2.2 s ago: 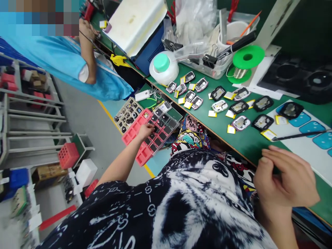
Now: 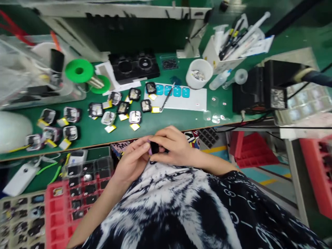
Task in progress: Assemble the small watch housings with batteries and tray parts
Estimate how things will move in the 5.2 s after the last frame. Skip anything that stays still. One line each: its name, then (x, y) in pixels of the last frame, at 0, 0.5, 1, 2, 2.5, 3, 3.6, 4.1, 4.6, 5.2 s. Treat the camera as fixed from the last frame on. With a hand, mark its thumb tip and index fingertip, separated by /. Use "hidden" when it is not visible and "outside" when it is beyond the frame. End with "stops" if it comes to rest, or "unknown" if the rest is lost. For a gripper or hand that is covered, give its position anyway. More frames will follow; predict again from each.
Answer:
purple watch housing with battery: (153, 147) (157, 145) (157, 140) (157, 144) (157, 143) (156, 142) (155, 143) stops
left hand: (151, 144)/(155, 138) (157, 142)/(159, 136) (160, 147)/(156, 135) (160, 151)/(157, 137) (160, 150)/(158, 136) (160, 150)/(156, 136) (159, 150)/(154, 137) (158, 150)/(153, 137) stops
right hand: (149, 161)/(147, 141) (155, 153)/(159, 141) (158, 147)/(160, 139) (159, 150)/(162, 142) (159, 150)/(162, 142) (161, 148)/(160, 141) (158, 148)/(160, 140) (157, 150)/(159, 141) (160, 148)/(157, 140) (158, 150)/(157, 144)

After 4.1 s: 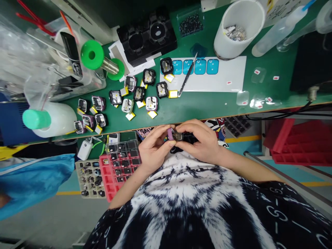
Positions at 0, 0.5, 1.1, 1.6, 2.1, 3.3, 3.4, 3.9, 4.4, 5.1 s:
purple watch housing with battery: (171, 134) (170, 134) (172, 135) (175, 138) (172, 143) (174, 144) (174, 144) (175, 145) (173, 143) (171, 139)
left hand: (176, 142)/(170, 127) (175, 141)/(170, 127) (175, 139)/(171, 129) (180, 143)/(175, 134) (179, 140)/(170, 137) (176, 136)/(168, 141) (176, 136)/(169, 142) (177, 137)/(170, 143) (174, 135)/(170, 140) (171, 137)/(164, 139)
right hand: (175, 141)/(177, 132) (178, 139)/(175, 130) (177, 141)/(175, 134) (177, 146)/(176, 140) (174, 148)/(172, 137) (185, 142)/(176, 140) (185, 142)/(177, 141) (185, 142)/(186, 149) (184, 146)/(175, 146) (179, 144)/(179, 139)

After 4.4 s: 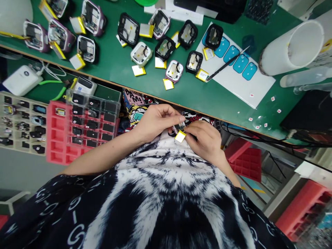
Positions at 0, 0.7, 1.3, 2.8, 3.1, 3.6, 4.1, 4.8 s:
purple watch housing with battery: (179, 127) (181, 122) (187, 113) (189, 120) (188, 121) (187, 119) (167, 101) (132, 57)
black watch screen panel: hidden hidden hidden (197, 125) (197, 128) (195, 134) (204, 132) (197, 128)
left hand: (187, 120)/(176, 122) (188, 122)/(175, 120) (190, 116)/(187, 105) (186, 128)/(196, 109) (186, 131)/(199, 113) (186, 129)/(196, 109) (160, 97)/(167, 83) (111, 50)/(115, 32)
right hand: (186, 134)/(182, 131) (187, 131)/(187, 126) (186, 121)/(191, 116) (189, 131)/(199, 123) (192, 131)/(196, 126) (195, 132)/(195, 134) (199, 133)/(205, 131) (194, 129)/(197, 129)

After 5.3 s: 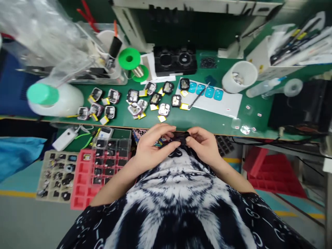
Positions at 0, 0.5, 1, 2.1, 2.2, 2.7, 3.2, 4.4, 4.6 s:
black watch screen panel: (181, 137) (193, 146) (194, 136) (201, 130) (200, 130) (196, 132) (196, 130) (197, 139) (198, 138)
clear protective film with red tab: (228, 108) (228, 108) (228, 108) (230, 110) hidden hidden hidden (199, 139) (199, 139)
left hand: (176, 143)/(177, 129) (193, 158)/(200, 139) (193, 140)/(195, 129) (201, 134)/(201, 126) (200, 135)/(199, 126) (194, 134)/(200, 128) (192, 131)/(197, 127) (197, 148)/(199, 132) (197, 148)/(199, 132)
right hand: (183, 139)/(186, 137) (194, 146)/(193, 145) (222, 136)/(217, 134) (231, 111)/(227, 109) (231, 112)/(226, 111) (230, 111)/(226, 107) (236, 115)/(230, 116) (202, 137)/(201, 134) (202, 136)/(200, 133)

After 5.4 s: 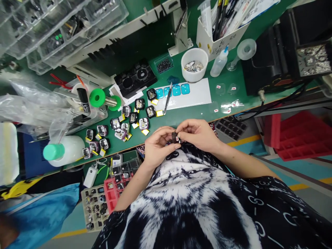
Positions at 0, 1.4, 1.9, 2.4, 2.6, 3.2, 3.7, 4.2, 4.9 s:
black watch housing with battery: (104, 144) (104, 144) (104, 144) (104, 144) (105, 142) (102, 144) (155, 142) (163, 141) (164, 141)
black watch screen panel: (175, 138) (129, 170) (125, 194) hidden hidden hidden hidden hidden hidden
left hand: (181, 147)/(174, 132) (128, 172)/(129, 168) (130, 190)/(130, 192) (105, 160)/(108, 165) (108, 143)/(102, 142) (105, 149)/(98, 139) (151, 143)/(152, 133) (160, 143)/(160, 134) (164, 146)/(164, 136)
right hand: (177, 136)/(176, 133) (156, 141)/(162, 140) (156, 143)/(156, 143) (155, 141)/(154, 142) (155, 141)/(154, 142) (154, 142)/(154, 145) (156, 149)/(146, 137) (164, 147)/(160, 139) (164, 146)/(165, 141)

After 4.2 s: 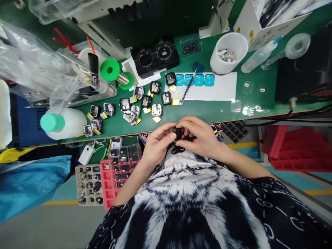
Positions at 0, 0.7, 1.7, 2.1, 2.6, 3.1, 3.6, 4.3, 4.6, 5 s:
black watch housing with battery: (177, 133) (178, 133) (181, 138) (181, 138) (182, 142) (181, 141) (180, 142) (181, 143) (180, 137) (179, 141)
left hand: (176, 135)/(176, 124) (178, 138)/(180, 128) (181, 140)/(181, 131) (181, 142)/(181, 133) (180, 148)/(182, 138) (180, 149)/(180, 138) (181, 148)/(181, 137) (181, 146)/(180, 135) (180, 143)/(178, 134) (182, 151)/(183, 133)
right hand: (178, 139)/(176, 130) (179, 139)/(181, 134) (179, 145)/(187, 137) (180, 143)/(185, 137) (180, 149)/(181, 140) (179, 149)/(183, 141) (182, 148)/(182, 146) (184, 147)/(183, 138) (180, 145)/(180, 131) (185, 144)/(181, 137)

